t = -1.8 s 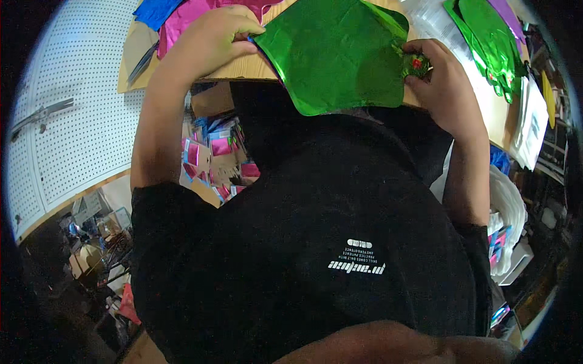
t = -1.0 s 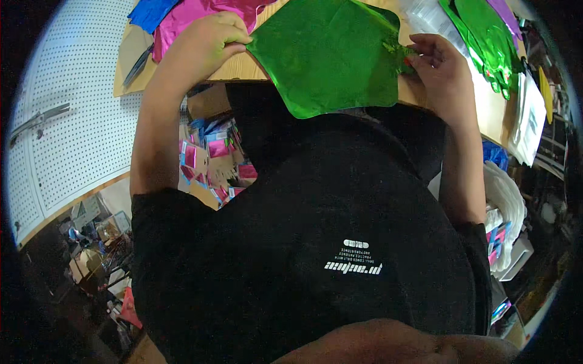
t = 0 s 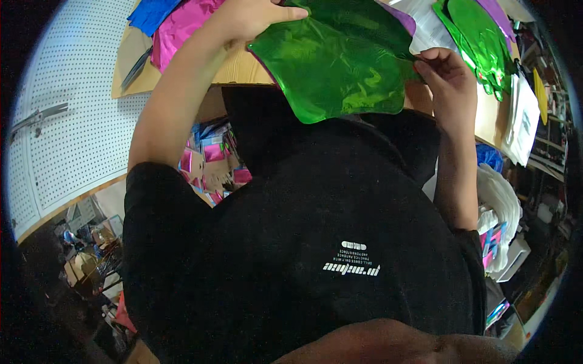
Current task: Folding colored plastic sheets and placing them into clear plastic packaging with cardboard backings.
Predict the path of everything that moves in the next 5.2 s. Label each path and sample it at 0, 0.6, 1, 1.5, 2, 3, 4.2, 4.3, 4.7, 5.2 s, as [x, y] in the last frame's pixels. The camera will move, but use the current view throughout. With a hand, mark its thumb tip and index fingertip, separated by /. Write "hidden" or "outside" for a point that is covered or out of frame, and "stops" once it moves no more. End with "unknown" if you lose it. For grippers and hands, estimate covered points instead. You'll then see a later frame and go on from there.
stack of foil balloon sheets (green, blue, pink): [335, 60] [329, 65] [330, 73] [333, 76] [331, 76] [309, 58] [342, 65] [344, 62] [352, 62] [347, 63]
left hand: [308, 15]/[299, 12] [300, 24]/[288, 20] [277, 29]/[292, 24] [282, 28]/[306, 10] [305, 52]/[313, 44] [297, 34]/[310, 16] [337, 60]/[340, 22] [338, 71]/[341, 29] [343, 69]/[336, 26] [337, 64]/[343, 22]
right hand: [419, 64]/[421, 54] [381, 36]/[376, 11] [393, 57]/[381, 45] [394, 62]/[380, 51] [381, 90]/[371, 62] [346, 58]/[345, 50] [352, 58]/[349, 35] [353, 59]/[352, 30] [374, 128]/[376, 77] [371, 60]/[378, 41]

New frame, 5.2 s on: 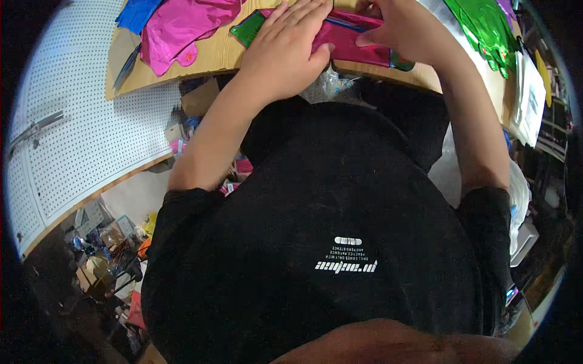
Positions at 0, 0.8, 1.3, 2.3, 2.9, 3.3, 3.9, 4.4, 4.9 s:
stack of foil balloon sheets (green, blue, pink): [341, 38] [340, 17] [341, 60] [346, 39] [354, 41] [354, 34] [346, 35] [346, 56] [340, 38]
left hand: [329, 39]/outside outside [316, 16]/[324, 8] outside/[348, 3] [347, 43]/[346, 32] [344, 32]/[344, 26] [322, 10]/outside [333, 34]/[332, 25] [322, 27]/[325, 24]
right hand: [366, 34]/[372, 14] [365, 15]/[360, 3] [371, 26]/[367, 19] [379, 17]/[382, 8] [378, 14]/[374, 9] [367, 22]/[365, 11] [369, 40]/[366, 26] [362, 37]/[355, 6] [367, 45]/[362, 26]

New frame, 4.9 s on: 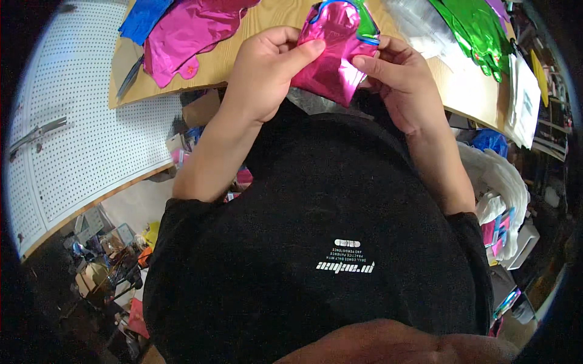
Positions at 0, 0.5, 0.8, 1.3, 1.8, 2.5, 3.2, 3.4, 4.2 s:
stack of foil balloon sheets (green, blue, pink): [335, 53] [336, 66] [336, 67] [336, 80] [340, 68] [341, 71] [318, 42] [326, 54] [236, 92]
left hand: [318, 43]/[322, 39] [316, 49]/[321, 42] [311, 47]/[320, 41] [299, 47]/[319, 39] [325, 51]/[334, 40] [326, 47]/[333, 45] [307, 43]/[314, 39] [316, 51]/[325, 43] [231, 96]/[235, 80]
right hand: [361, 59]/[356, 41] [364, 60]/[363, 51] [370, 58]/[366, 47] [375, 61]/[366, 58] [394, 51]/[382, 49] [366, 56]/[362, 42] [348, 60]/[358, 29] [347, 42]/[342, 21] [224, 1]/outside

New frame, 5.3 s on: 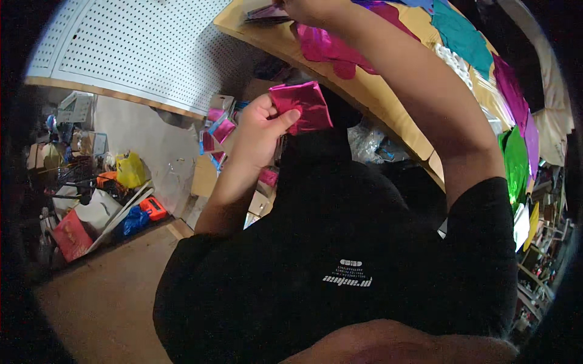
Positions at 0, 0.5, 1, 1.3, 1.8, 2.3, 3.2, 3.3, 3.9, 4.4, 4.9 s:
stack of foil balloon sheets (green, blue, pink): [303, 106] [310, 114] [341, 104] [405, 129] [428, 154] [439, 160] [438, 185] [443, 181] [460, 173] [461, 174] [452, 171]
cardboard backing with blue barcode flap: [258, 9] [259, 8] [417, 101] [432, 138] [436, 127] [451, 138] [416, 178] [422, 171] [447, 160] [450, 159] [448, 154]
small white ribbon coil: hidden hidden hidden hidden hidden hidden hidden hidden hidden [463, 104] [448, 156]
left hand: [299, 111]/[300, 97] [305, 119]/[306, 105] [333, 104]/[335, 87] [401, 130]/[403, 119] [425, 152]/[427, 143] [439, 166]/[440, 154] [442, 181]/[453, 154] [447, 174]/[454, 147] [473, 100]/[470, 82] [467, 102]/[462, 98] [443, 153]/[446, 146]
right hand: [289, 6]/[285, 5] [289, 3]/[284, 2] [457, 116]/[455, 105] [448, 159]/[444, 147] [451, 171]/[455, 157] [450, 171]/[454, 163] [445, 190]/[452, 178] [449, 189]/[456, 175] [468, 183]/[474, 176] [468, 185]/[474, 180] [459, 182]/[466, 179]

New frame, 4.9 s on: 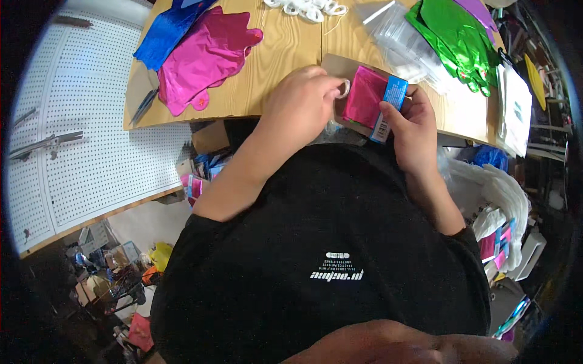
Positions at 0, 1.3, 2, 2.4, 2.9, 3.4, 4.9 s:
stack of foil balloon sheets (green, blue, pink): [365, 97] [374, 106] [392, 104] [434, 122] [460, 138] [422, 137] [393, 138]
cardboard backing with blue barcode flap: [350, 84] [359, 81] [375, 74] [420, 101] [449, 118] [404, 118] [378, 118]
clear plastic packaging bag: hidden hidden hidden [432, 60] [412, 69] [360, 81] hidden
left hand: [334, 90]/[334, 80] [360, 106]/[357, 73] [384, 115]/[387, 83] [418, 54]/[425, 41] [399, 66]/[407, 61] [360, 98]/[358, 77] [351, 109]/[348, 105]
right hand: [382, 102]/[389, 93] [387, 112]/[395, 104] [405, 112]/[414, 103] [447, 134]/[454, 128] [469, 150]/[474, 145] [434, 148]/[435, 136] [409, 148]/[410, 132]

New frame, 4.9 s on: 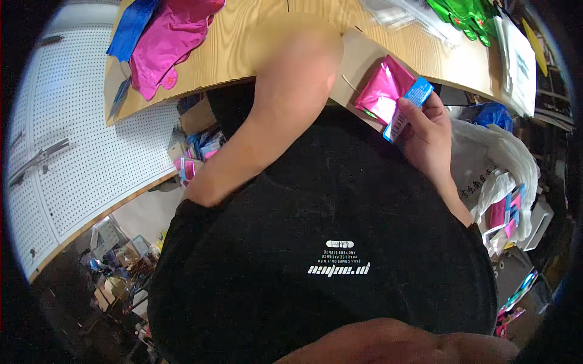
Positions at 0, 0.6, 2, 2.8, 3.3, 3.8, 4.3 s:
stack of foil balloon sheets (green, blue, pink): [384, 90] [371, 82] [365, 51] [363, 43] [364, 42] [357, 37] [352, 43]
cardboard backing with blue barcode flap: [364, 69] [353, 57] [338, 34] [330, 25] [331, 21] [327, 17] [325, 19]
clear plastic packaging bag: hidden hidden [320, 26] [309, 26] [310, 24] [305, 21] [305, 16]
left hand: [329, 59]/[325, 55] [328, 59]/[328, 46] [327, 66]/[333, 53] [336, 60]/[310, 26] [331, 58]/[289, 25] [325, 54]/[262, 21] [310, 51]/[316, 36]
right hand: [404, 101]/[403, 83] [389, 93]/[394, 77] [380, 64]/[391, 47] [391, 62]/[400, 48] [384, 59]/[395, 47] [376, 55]/[382, 48] [368, 58]/[379, 49]

